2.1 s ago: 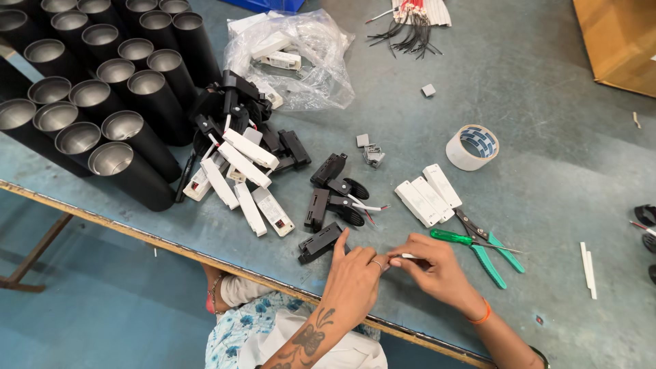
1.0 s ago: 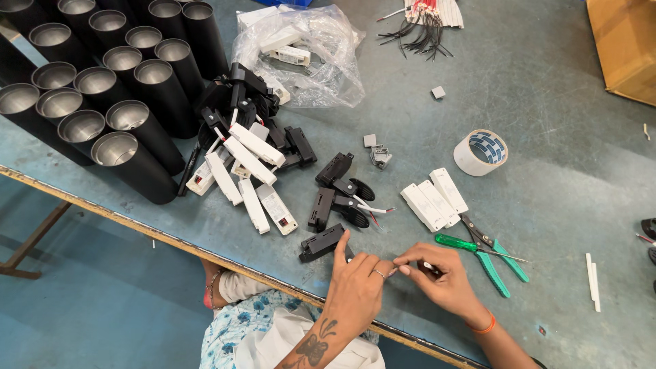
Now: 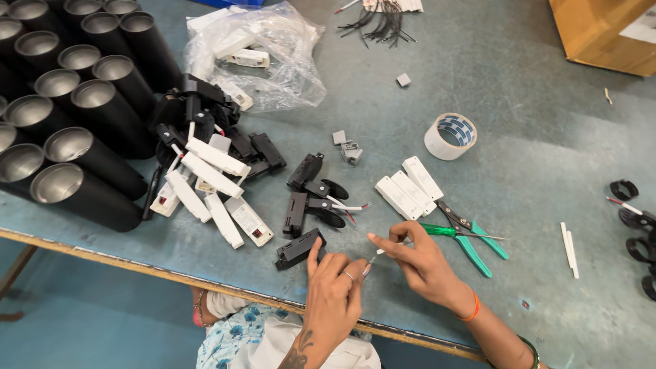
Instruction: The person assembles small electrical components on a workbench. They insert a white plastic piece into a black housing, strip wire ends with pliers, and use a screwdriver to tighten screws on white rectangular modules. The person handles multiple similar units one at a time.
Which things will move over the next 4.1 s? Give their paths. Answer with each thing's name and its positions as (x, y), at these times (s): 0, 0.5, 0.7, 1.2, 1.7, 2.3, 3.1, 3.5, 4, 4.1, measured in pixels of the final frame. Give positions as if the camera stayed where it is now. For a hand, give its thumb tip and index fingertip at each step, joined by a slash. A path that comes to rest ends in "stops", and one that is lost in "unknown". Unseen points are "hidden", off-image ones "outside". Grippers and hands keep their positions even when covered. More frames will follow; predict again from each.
black track adapter housing with wires: (304, 249) (305, 249) (305, 250) (305, 250) (303, 250) (302, 250) (297, 254) (327, 273) (322, 261) (322, 261)
white wire sleeve: (380, 251) (384, 251) (384, 252) (386, 256) (374, 268) (368, 269) (352, 275) (359, 272) (353, 268) (351, 268)
left hand: (359, 275)/(366, 266) (360, 276)/(366, 267) (360, 277)/(367, 267) (357, 282)/(369, 269) (364, 276)/(365, 264) (361, 289)/(360, 254) (366, 295)/(346, 237) (348, 296)/(329, 239) (342, 287)/(323, 249) (345, 288)/(323, 251)
right hand: (398, 256)/(372, 237) (396, 252)/(385, 250) (395, 256)/(381, 255) (400, 260)/(382, 257) (394, 268)/(377, 263) (375, 272)/(376, 265) (360, 283)/(357, 275) (361, 281)/(359, 267) (368, 269)/(360, 264) (363, 272)/(357, 264)

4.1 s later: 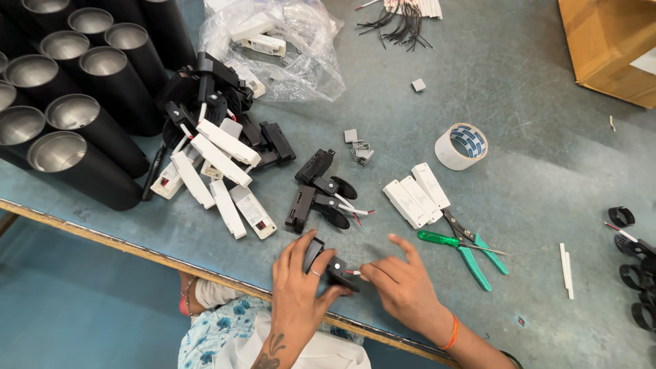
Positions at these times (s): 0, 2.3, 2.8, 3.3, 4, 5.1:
white wire sleeve: (358, 273) hidden (343, 266) stops

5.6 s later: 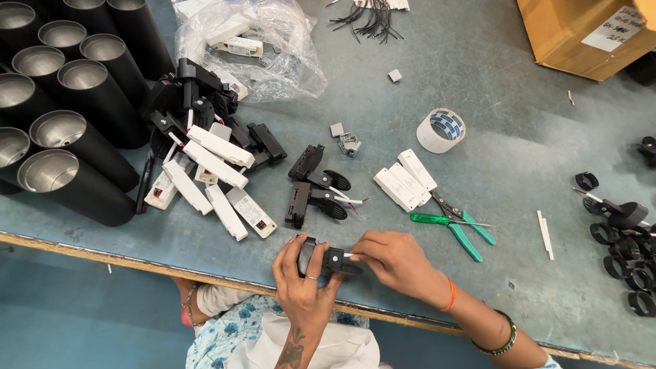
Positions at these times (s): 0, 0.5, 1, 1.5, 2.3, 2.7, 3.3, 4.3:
black track adapter housing with wires: (327, 259) (322, 253) (315, 251) (303, 251) stops
white wire sleeve: (352, 255) (361, 247) (357, 241) stops
green-handled wire stripper pliers: (456, 219) (456, 219) (456, 219) (457, 214) (455, 224) (456, 225) (456, 228) (381, 211)
green-handled screwdriver: (446, 220) (446, 220) (446, 220) (446, 220) (446, 220) (438, 221) (434, 231) (434, 231)
left hand: (340, 267)/(325, 246) (342, 264)/(326, 238) (361, 258)/(338, 233) (414, 285)/(420, 274) (383, 280)/(378, 271) (382, 277)/(376, 270) (383, 264)/(377, 243) (364, 249)/(370, 272)
right hand: (355, 258)/(356, 253) (373, 263)/(363, 230) (385, 242)/(382, 237) (462, 212)/(466, 206) (441, 218)/(455, 208) (467, 188)/(472, 183) (472, 214)/(486, 204) (407, 224)/(400, 213)

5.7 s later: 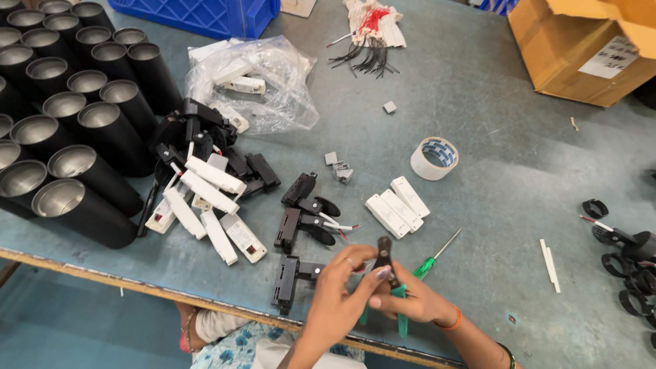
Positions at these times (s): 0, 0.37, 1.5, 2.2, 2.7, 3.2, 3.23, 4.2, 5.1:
black track adapter housing with wires: (297, 276) (297, 276) (288, 281) (329, 286) (326, 295) (328, 296) (328, 296) (329, 295) (334, 291)
green-handled wire stripper pliers: (386, 279) (336, 243) (394, 227) (372, 246) (360, 255) (359, 255) (359, 256) (361, 258) (380, 254)
left hand: (379, 271)/(377, 258) (326, 236)/(328, 228) (350, 262)/(350, 259) (329, 258)/(333, 252) (325, 270)/(332, 260) (330, 272)/(335, 262) (329, 271)/(335, 262) (331, 268)/(336, 258) (343, 266)/(345, 257)
right hand: (376, 298)/(379, 286) (367, 271)/(383, 248) (370, 252)/(361, 245) (384, 270)/(358, 244) (380, 274)/(345, 230) (379, 278)/(341, 234) (379, 278)/(341, 234) (364, 271)/(371, 266) (368, 273)/(346, 254)

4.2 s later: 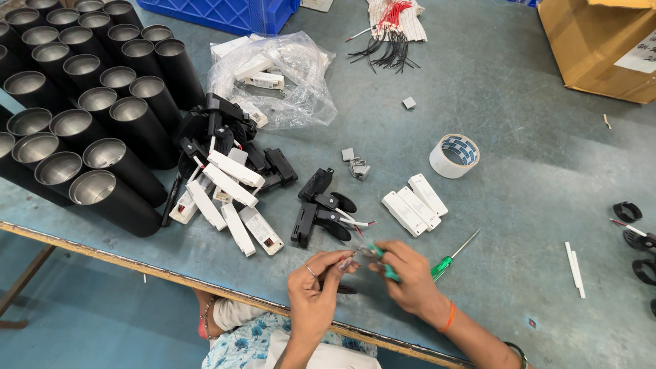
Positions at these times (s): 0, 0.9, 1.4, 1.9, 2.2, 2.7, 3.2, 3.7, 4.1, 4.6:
black track adapter housing with wires: (343, 289) (348, 286) (306, 289) (299, 291) (297, 290) (279, 293) (271, 302) (278, 296) (333, 273) (341, 271)
green-handled wire stripper pliers: (375, 254) (395, 250) (422, 232) (419, 244) (413, 265) (409, 230) (401, 228) (392, 234) (384, 246) (383, 250)
left hand: (345, 262)/(351, 252) (358, 261)/(360, 252) (383, 269)/(370, 249) (365, 261)/(363, 253) (366, 257)/(364, 250) (367, 256)/(364, 245) (361, 255)/(361, 237) (350, 258)/(352, 249) (345, 255)/(348, 249) (354, 259)/(358, 252)
right hand: (378, 267)/(385, 262) (383, 268)/(361, 249) (413, 247)/(380, 237) (401, 258)/(379, 274) (403, 261)/(396, 282) (400, 240)/(394, 260) (403, 234)/(378, 247) (398, 252)/(386, 232) (405, 268)/(372, 230) (403, 276)/(367, 228)

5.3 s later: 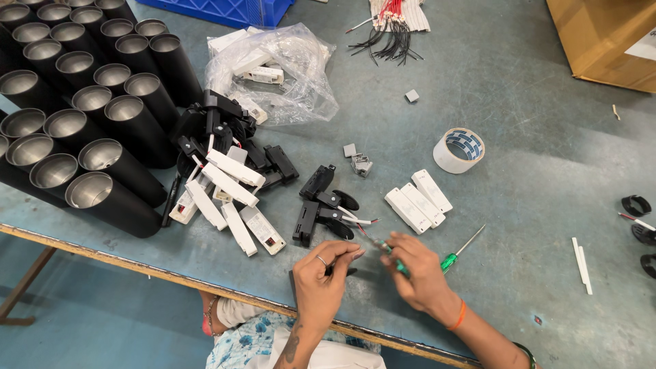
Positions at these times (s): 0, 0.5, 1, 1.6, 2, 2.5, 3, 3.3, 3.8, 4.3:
green-handled wire stripper pliers: (390, 253) (451, 207) (429, 226) (430, 218) (434, 217) (434, 218) (435, 222) (437, 221) (435, 220) (423, 219)
black track adapter housing with wires: (317, 219) (317, 219) (312, 220) (333, 235) (328, 237) (326, 239) (326, 238) (325, 235) hidden hidden
left hand: (351, 252)/(354, 245) (385, 260)/(397, 247) (364, 224)/(367, 223) (390, 235)/(388, 230) (389, 241)/(387, 238) (383, 239)/(380, 237) (383, 237)/(382, 237) (378, 242)/(377, 238) (367, 225)/(364, 221) (355, 223)/(356, 219)
right hand: (390, 261)/(392, 258) (431, 212)/(417, 210) (426, 230)/(420, 193) (400, 234)/(395, 226) (397, 237)/(395, 232) (397, 239)/(395, 235) (396, 241)/(395, 237) (395, 239)/(396, 234) (402, 234)/(403, 232) (400, 236)/(403, 222)

